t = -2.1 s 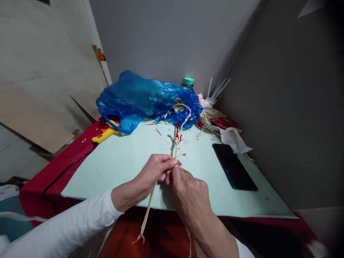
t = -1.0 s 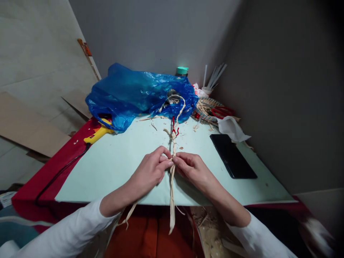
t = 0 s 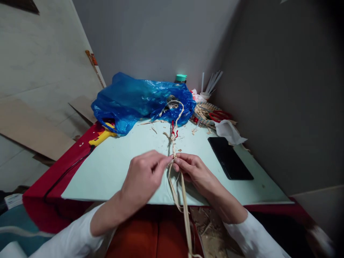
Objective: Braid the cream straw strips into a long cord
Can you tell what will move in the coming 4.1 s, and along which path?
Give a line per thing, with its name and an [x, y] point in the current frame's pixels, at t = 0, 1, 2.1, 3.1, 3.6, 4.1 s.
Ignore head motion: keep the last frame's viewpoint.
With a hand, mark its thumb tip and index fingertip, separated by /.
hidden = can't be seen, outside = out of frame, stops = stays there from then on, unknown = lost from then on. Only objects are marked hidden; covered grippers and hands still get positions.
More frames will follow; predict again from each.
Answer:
left hand: [172, 163]/[173, 167] [178, 160]/[173, 167] [176, 155]/[169, 162] [173, 155]/[169, 164] [172, 158]/[167, 165] [174, 161]/[172, 167]
right hand: [174, 157]/[170, 164] [185, 156]/[183, 169] [171, 165]/[175, 176] [201, 211]/[197, 218] [169, 160]/[176, 173] [179, 145]/[182, 156]

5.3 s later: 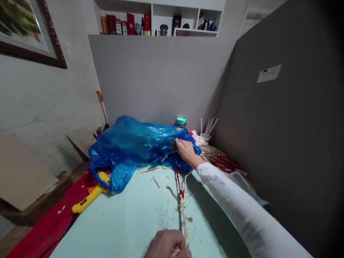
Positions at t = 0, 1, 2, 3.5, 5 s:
braided cream straw cord: [185, 222] [190, 232] stops
cream straw husk strip: hidden hidden hidden [188, 125] [160, 170]
left hand: [188, 256]/[180, 257] [178, 154]/[179, 145] [167, 150]/[173, 140] [174, 156]/[176, 144] [174, 179]/[172, 179]
right hand: [179, 145]/[177, 143] [178, 151]/[178, 146] [182, 143]/[182, 141] [219, 140]/[222, 141] unknown

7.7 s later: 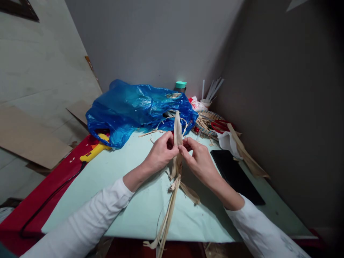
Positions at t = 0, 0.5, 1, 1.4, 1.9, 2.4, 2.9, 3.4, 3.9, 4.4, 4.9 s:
braided cream straw cord: [176, 183] [176, 183] [176, 183] [176, 183] [181, 169] [182, 172] [184, 174] [184, 174] [180, 172] [176, 173] [175, 172]
cream straw husk strip: [177, 143] [170, 144] [158, 134] [181, 157] [206, 172] [194, 181] [196, 180] [197, 180] [218, 176] [189, 184] [183, 183]
torn cream straw husk strip: hidden [189, 131] [252, 123] [249, 134] [245, 146] stops
left hand: [180, 146]/[174, 146] [169, 136]/[164, 135] [162, 129]/[163, 132] [197, 149]/[195, 160] [188, 177]/[180, 181] [190, 184]/[185, 184] [189, 189]/[187, 184] [192, 185]/[188, 184] [187, 183]/[181, 187] [182, 183]/[180, 189] [182, 182]/[178, 190]
right hand: [180, 146]/[180, 151] [199, 137]/[200, 142] [254, 133]/[250, 138] [200, 140]/[188, 145] [200, 176]/[204, 186] [188, 187]/[191, 197] [191, 184]/[195, 198] [190, 185]/[195, 197] [220, 182]/[211, 192] [191, 184]/[188, 185] [183, 184]/[186, 191]

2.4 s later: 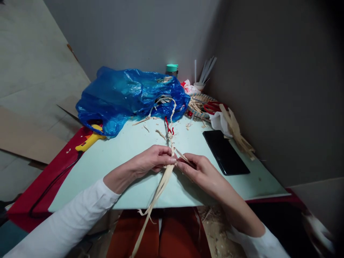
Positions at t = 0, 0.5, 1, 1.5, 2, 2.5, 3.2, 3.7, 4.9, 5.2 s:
braided cream straw cord: [173, 150] [174, 151] [173, 151] [170, 150] [165, 151] [165, 151] [163, 152] [161, 154] [156, 155] [159, 154]
cream straw husk strip: [184, 158] [186, 156] [187, 156] [204, 150] [179, 160] [174, 160] hidden hidden hidden hidden
left hand: [179, 160]/[176, 161] [178, 163]/[177, 160] [181, 160]/[178, 160] [177, 159]/[172, 163] [172, 159]/[171, 165] [172, 158]/[169, 166] [171, 164]/[167, 168] [170, 166]/[164, 168] [155, 168]/[160, 171] [161, 182]/[169, 168]
right hand: [178, 163]/[182, 172] [181, 160]/[185, 171] [180, 161]/[185, 171] [205, 154]/[198, 164] [181, 160]/[178, 161] [173, 160]/[177, 167] [174, 170]/[171, 172] [167, 173]/[167, 172] [159, 163]/[160, 177] [161, 163]/[160, 173]

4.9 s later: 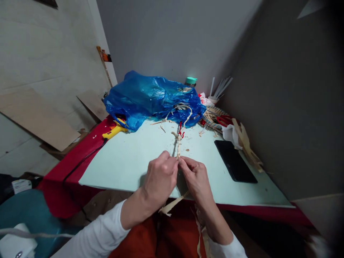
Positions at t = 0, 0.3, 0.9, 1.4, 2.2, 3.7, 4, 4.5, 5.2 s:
left hand: [175, 161]/[178, 166] [178, 175]/[185, 165] [189, 158]/[186, 162] [183, 161]/[182, 165] [184, 161]/[183, 161] [176, 161]/[177, 166] [180, 172]/[184, 169] [189, 158]/[187, 163] [185, 165]/[183, 167]
right hand: [179, 158]/[178, 171] [182, 158]/[179, 167] [182, 158]/[181, 167] [188, 164]/[184, 163] [176, 172]/[177, 164] [179, 159]/[178, 172] [182, 158]/[175, 166] [185, 161]/[186, 173] [188, 171]/[187, 175]

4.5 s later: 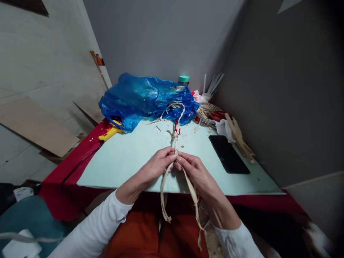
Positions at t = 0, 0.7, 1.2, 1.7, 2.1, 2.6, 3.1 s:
left hand: [181, 153]/[180, 158] [179, 161]/[178, 162] [179, 161]/[178, 163] [179, 159]/[177, 161] [179, 159]/[175, 160] [178, 158]/[174, 163] [178, 156]/[172, 163]
right hand: [177, 156]/[179, 168] [183, 166]/[182, 171] [181, 165]/[181, 169] [179, 171]/[172, 170] [195, 171]/[197, 168] [223, 155]/[244, 145] [219, 155]/[232, 144]

